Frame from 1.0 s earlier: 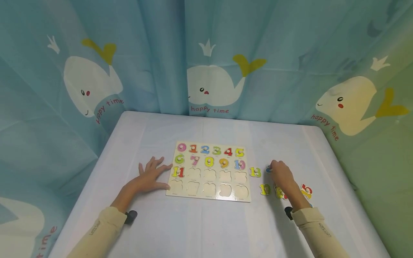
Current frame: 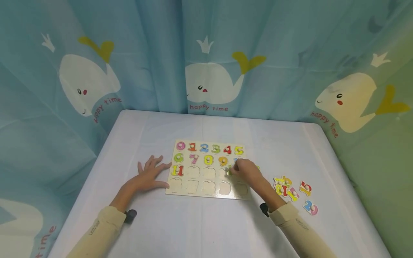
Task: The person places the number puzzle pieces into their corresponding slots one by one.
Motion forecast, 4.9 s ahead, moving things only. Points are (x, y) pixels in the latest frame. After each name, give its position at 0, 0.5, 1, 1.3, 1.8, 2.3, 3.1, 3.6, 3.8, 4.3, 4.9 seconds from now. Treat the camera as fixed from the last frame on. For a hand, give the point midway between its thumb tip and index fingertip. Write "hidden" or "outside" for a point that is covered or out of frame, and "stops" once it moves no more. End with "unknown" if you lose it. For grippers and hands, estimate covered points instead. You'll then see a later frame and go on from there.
green and blue number 12 piece: (230, 171) (207, 174) (194, 171) stops
yellow and green number 13 piece: (255, 170) (255, 170) (255, 170) (255, 170) (255, 170) (253, 168) (251, 165) (229, 173) (224, 174) (218, 174) (210, 172)
right hand: (233, 172) (207, 177) (194, 174) (192, 174) (197, 172) (239, 164) (252, 167) (231, 174) (226, 176) (219, 175) (212, 172)

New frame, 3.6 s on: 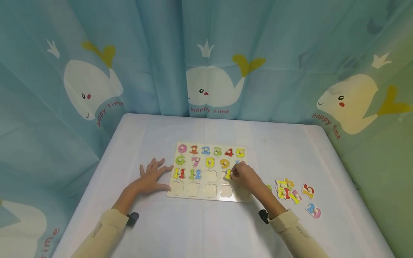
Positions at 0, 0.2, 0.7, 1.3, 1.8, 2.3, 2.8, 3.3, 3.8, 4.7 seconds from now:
yellow and green number 13 piece: (230, 175) (225, 176) (219, 176) (211, 174) stops
right hand: (232, 176) (227, 178) (220, 177) (213, 174) (211, 176) (211, 177) (210, 176) (210, 176) (238, 176) (289, 186)

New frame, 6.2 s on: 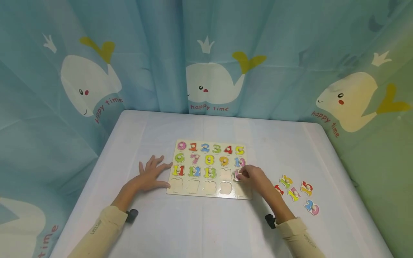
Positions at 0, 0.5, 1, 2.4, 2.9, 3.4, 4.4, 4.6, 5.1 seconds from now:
pink and yellow number 14 piece: (238, 175) (225, 174) stops
yellow and red number 15 piece: (307, 188) (307, 188) (307, 188) hidden (306, 187) (284, 182) (241, 174) stops
right hand: (239, 177) (226, 176) (224, 175) (300, 182) (311, 189) unknown

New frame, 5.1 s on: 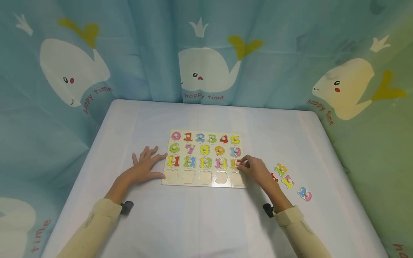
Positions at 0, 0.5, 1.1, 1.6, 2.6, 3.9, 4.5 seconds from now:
green and orange number 16 piece: (281, 169) (281, 169) (281, 169) (280, 169) (215, 175) (170, 174) (172, 175)
right hand: (241, 166) (270, 170) (287, 178) (282, 171) (217, 176) (171, 174) (190, 170)

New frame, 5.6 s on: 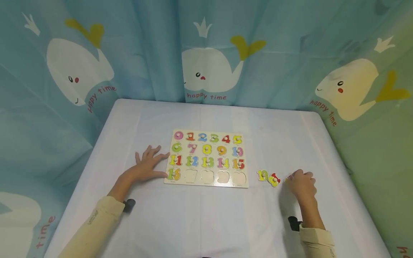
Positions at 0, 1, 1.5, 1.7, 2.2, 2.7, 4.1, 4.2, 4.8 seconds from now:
yellow and pink number 17 piece: (289, 181) (247, 169) (204, 173) (194, 174) stops
red and yellow number 18 piece: (274, 180) (274, 180) (274, 180) (274, 180) (274, 180) (274, 180) (273, 177) (273, 176) (237, 172)
right hand: (292, 179) (251, 170) (206, 174) (197, 176) (191, 176) (196, 174) (277, 180) (277, 179) (238, 177)

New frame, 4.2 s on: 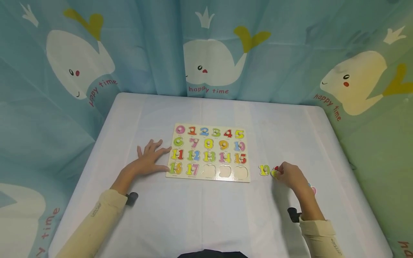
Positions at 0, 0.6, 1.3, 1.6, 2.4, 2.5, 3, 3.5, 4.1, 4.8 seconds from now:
red and yellow number 18 piece: (276, 172) (239, 168) (209, 170) stops
yellow and green number 19 piece: (264, 170) (264, 170) (264, 170) (264, 170) (264, 170) (264, 170) (263, 168) (253, 168) (224, 172) (225, 172)
right hand: (279, 175) (239, 172) (210, 170) (208, 172) (208, 172) (207, 173) (258, 167) (256, 170) (225, 175) (259, 173)

